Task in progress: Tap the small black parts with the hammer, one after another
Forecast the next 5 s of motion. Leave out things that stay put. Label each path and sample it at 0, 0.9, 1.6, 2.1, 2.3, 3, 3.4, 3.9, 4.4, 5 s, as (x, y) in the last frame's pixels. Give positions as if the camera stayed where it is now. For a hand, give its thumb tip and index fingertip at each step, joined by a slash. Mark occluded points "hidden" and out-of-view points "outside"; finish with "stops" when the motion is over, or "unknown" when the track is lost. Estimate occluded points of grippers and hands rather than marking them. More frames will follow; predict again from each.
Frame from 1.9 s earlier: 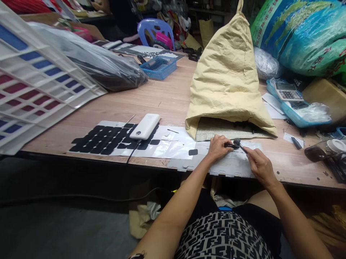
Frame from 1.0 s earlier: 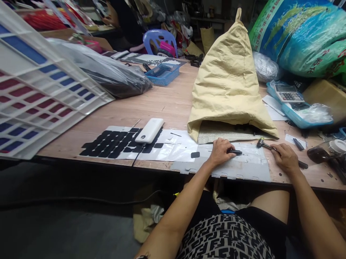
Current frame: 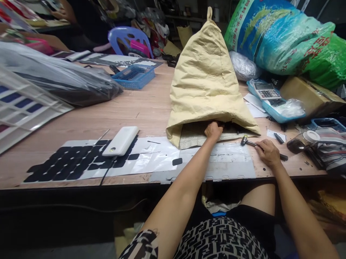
small hammer: (261, 147) (251, 148) (240, 157) (263, 147) (263, 147) (263, 147) (262, 147) (262, 147) (259, 147) (238, 152)
small black part: hidden hidden hidden hidden hidden hidden hidden (225, 137) (223, 149) (221, 148)
right hand: (257, 146)/(255, 144) (249, 148)/(244, 142) (239, 156)/(233, 150) (258, 145)/(256, 142) (258, 145)/(257, 143) (258, 146)/(257, 144) (258, 146)/(257, 144) (258, 147)/(257, 143) (255, 147)/(251, 144) (236, 152)/(229, 146)

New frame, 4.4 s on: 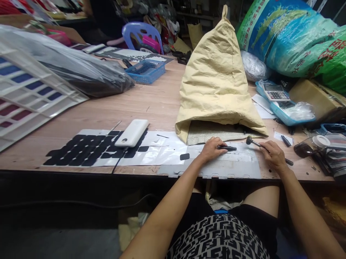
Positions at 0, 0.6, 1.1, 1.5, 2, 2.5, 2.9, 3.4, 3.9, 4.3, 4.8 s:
small hammer: (264, 149) (245, 152) (246, 153) (264, 149) (265, 149) (265, 149) (264, 150) (264, 150) (250, 151) (250, 152) (269, 150)
small black part: (228, 148) (227, 147) (226, 147) (228, 147) (235, 186) hidden hidden hidden hidden hidden hidden
left hand: (226, 150)/(227, 147) (225, 150)/(227, 147) (225, 149)/(227, 146) (225, 150)/(226, 147) (230, 185)/(232, 181) (237, 153)/(236, 150) (235, 130)/(233, 131) (227, 152)/(229, 149) stops
right hand: (260, 148)/(256, 145) (242, 151)/(235, 146) (244, 152)/(238, 147) (259, 147)/(255, 143) (260, 148)/(258, 144) (260, 148)/(258, 144) (260, 148)/(258, 145) (260, 148)/(258, 145) (247, 151)/(241, 145) (248, 152)/(241, 147) (264, 149)/(260, 145)

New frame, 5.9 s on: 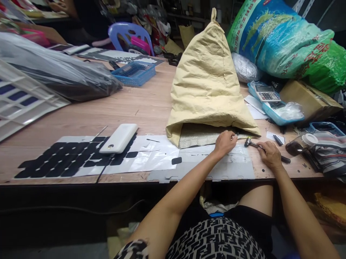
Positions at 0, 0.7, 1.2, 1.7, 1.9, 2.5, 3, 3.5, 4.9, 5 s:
small hammer: (264, 149) (264, 149) (260, 146) (242, 151) (243, 153) (261, 150) (261, 150) (261, 151) (240, 149) (241, 149)
left hand: (236, 137)/(235, 138) (223, 147)/(224, 144) (222, 149)/(224, 145) (222, 149)/(223, 146) (222, 149)/(223, 146) (223, 153)/(223, 149) (223, 202)/(227, 191) (242, 131)/(240, 132) (221, 148)/(222, 143) (221, 148)/(222, 143)
right hand: (259, 147)/(257, 144) (259, 148)/(257, 145) (256, 146)/(252, 142) (239, 150)/(233, 145) (241, 151)/(235, 147) (257, 149)/(254, 146) (257, 149)/(254, 146) (256, 149)/(254, 147) (237, 148)/(231, 145) (238, 147)/(232, 144)

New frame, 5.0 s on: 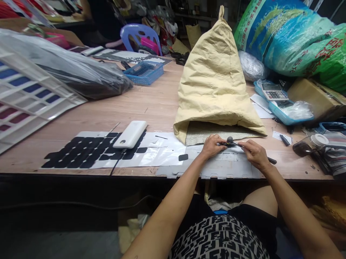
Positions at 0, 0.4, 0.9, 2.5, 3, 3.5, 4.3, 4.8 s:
small hammer: (247, 148) (255, 147) (268, 148) stops
left hand: (226, 147)/(228, 142) (226, 147)/(227, 143) (227, 147)/(226, 144) (204, 110)/(203, 106) unknown
right hand: (243, 147)/(237, 143) (252, 145)/(246, 141) (264, 148)/(260, 144) stops

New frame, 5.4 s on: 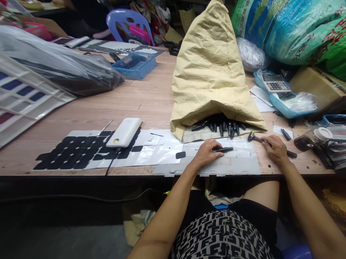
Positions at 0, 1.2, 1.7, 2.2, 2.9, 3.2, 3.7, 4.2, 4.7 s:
small hammer: (269, 144) (247, 159) (276, 145) (275, 145) (274, 146) (274, 145) (275, 143) (247, 155) (249, 157)
small black part: (198, 127) (198, 127) (198, 127) (198, 127) (200, 127) (214, 146) (224, 151) stops
left hand: (223, 154)/(223, 149) (223, 154)/(224, 150) (225, 155)/(224, 152) (229, 192)/(231, 184) (199, 130)/(198, 128) (214, 148)/(213, 145) (225, 154)/(225, 150) stops
right hand: (264, 142)/(261, 139) (246, 157)/(240, 153) (270, 144)/(267, 140) (269, 144)/(267, 140) (269, 144)/(267, 140) (269, 144)/(267, 140) (269, 143)/(264, 136) (243, 155)/(234, 150) (245, 155)/(238, 151)

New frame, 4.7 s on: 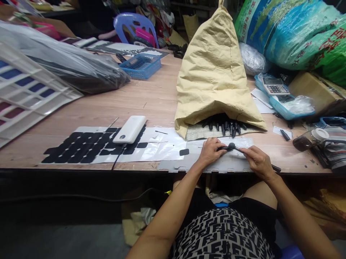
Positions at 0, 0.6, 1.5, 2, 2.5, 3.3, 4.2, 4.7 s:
small hammer: (250, 155) (273, 148) (272, 148) (272, 149) (251, 152) (262, 150) (269, 147) (269, 148)
small black part: hidden hidden (211, 127) (226, 150) (227, 150) (228, 150) hidden hidden
left hand: (226, 150)/(227, 146) (227, 158)/(229, 154) (211, 128)/(209, 127) (227, 153)/(227, 149) (227, 153)/(227, 149) (227, 153)/(226, 149) (224, 149)/(225, 143) (208, 128)/(207, 127)
right hand: (247, 153)/(240, 148) (267, 147)/(264, 142) (268, 147)/(265, 143) (268, 147)/(264, 143) (247, 150)/(240, 145) (258, 148)/(252, 144) (264, 145)/(261, 142) (264, 146)/(261, 143)

